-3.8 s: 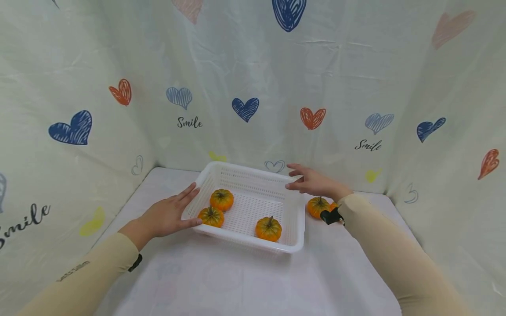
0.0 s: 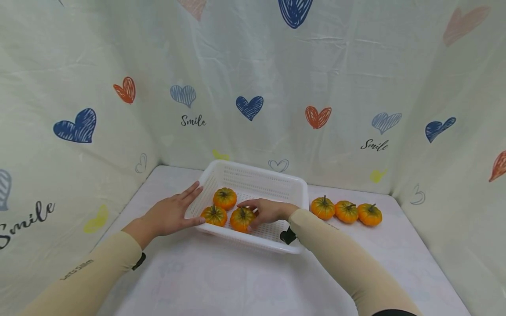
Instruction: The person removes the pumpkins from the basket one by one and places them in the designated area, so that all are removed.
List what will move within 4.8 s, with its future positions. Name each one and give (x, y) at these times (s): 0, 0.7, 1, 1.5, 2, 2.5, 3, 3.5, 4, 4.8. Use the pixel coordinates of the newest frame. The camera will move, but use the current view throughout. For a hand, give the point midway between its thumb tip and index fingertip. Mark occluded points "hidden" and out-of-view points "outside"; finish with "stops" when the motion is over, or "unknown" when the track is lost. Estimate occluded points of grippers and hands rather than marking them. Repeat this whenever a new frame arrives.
small orange pumpkin: (243, 220) (242, 220) (242, 220) (244, 214) (251, 199) (268, 188) (299, 187) (324, 199) (328, 217) (330, 231)
right hand: (239, 220) (239, 220) (239, 220) (240, 214) (248, 199) (266, 187) (298, 187) (325, 198) (329, 217) (330, 230)

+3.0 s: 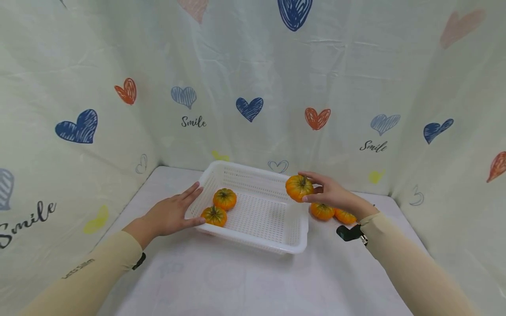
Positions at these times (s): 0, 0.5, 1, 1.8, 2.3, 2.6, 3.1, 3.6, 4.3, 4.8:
small orange pumpkin: (299, 188) (324, 199) (328, 218) (330, 231) stops
right hand: (298, 187) (324, 199) (329, 217) (329, 231) (330, 231) (331, 231) (331, 232) (332, 231) (342, 212) (313, 185)

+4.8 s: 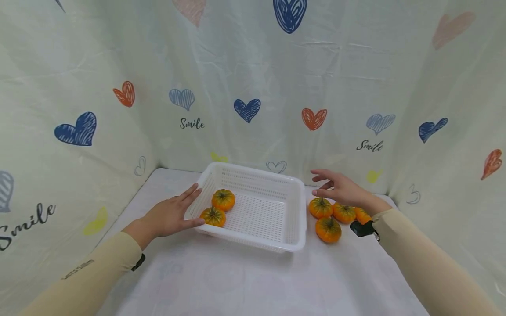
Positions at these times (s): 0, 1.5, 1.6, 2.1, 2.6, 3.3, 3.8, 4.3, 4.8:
small orange pumpkin: (224, 199) (224, 199) (224, 199) (224, 200) (221, 199) (223, 199) (223, 199) (229, 192) (249, 184)
right hand: (310, 184) (229, 191) (228, 192) (222, 197) (218, 199) (219, 199) (219, 200) (226, 193) (246, 184)

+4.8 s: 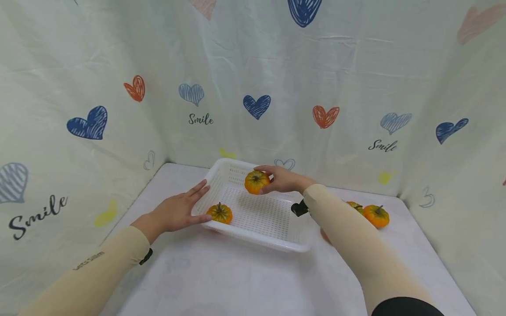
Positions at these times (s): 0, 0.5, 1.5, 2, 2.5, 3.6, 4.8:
small orange pumpkin: (257, 183) (277, 178) (323, 200) (335, 209) (345, 213) (363, 224) (362, 234)
right hand: (254, 182) (275, 178) (323, 200) (336, 209) (347, 213) (366, 226) (364, 234)

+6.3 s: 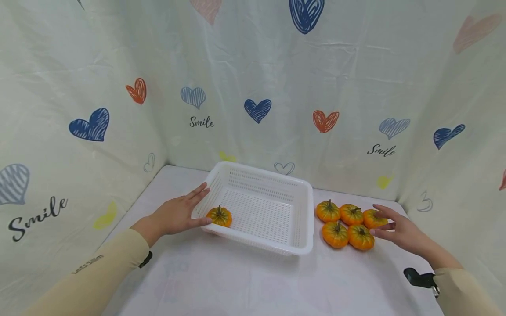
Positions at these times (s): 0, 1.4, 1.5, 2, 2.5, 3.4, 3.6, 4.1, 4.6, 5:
right hand: (371, 221) (268, 183) (262, 185) (236, 201) (225, 210) (217, 218) stops

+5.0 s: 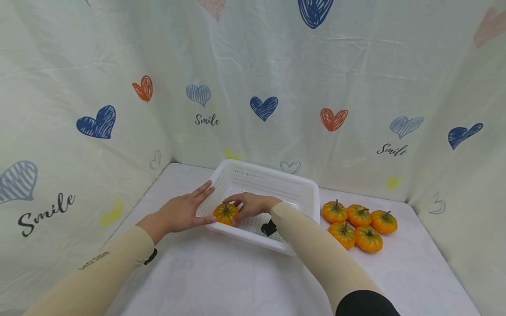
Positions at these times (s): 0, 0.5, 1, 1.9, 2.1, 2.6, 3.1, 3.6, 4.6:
small orange pumpkin: (226, 214) (241, 202) (264, 189) (317, 200) (328, 204) (350, 214) (370, 223) (390, 229) (399, 241)
right hand: (223, 216) (238, 203) (263, 191) (318, 201) (330, 206) (353, 215) (373, 222) (394, 230) (403, 242)

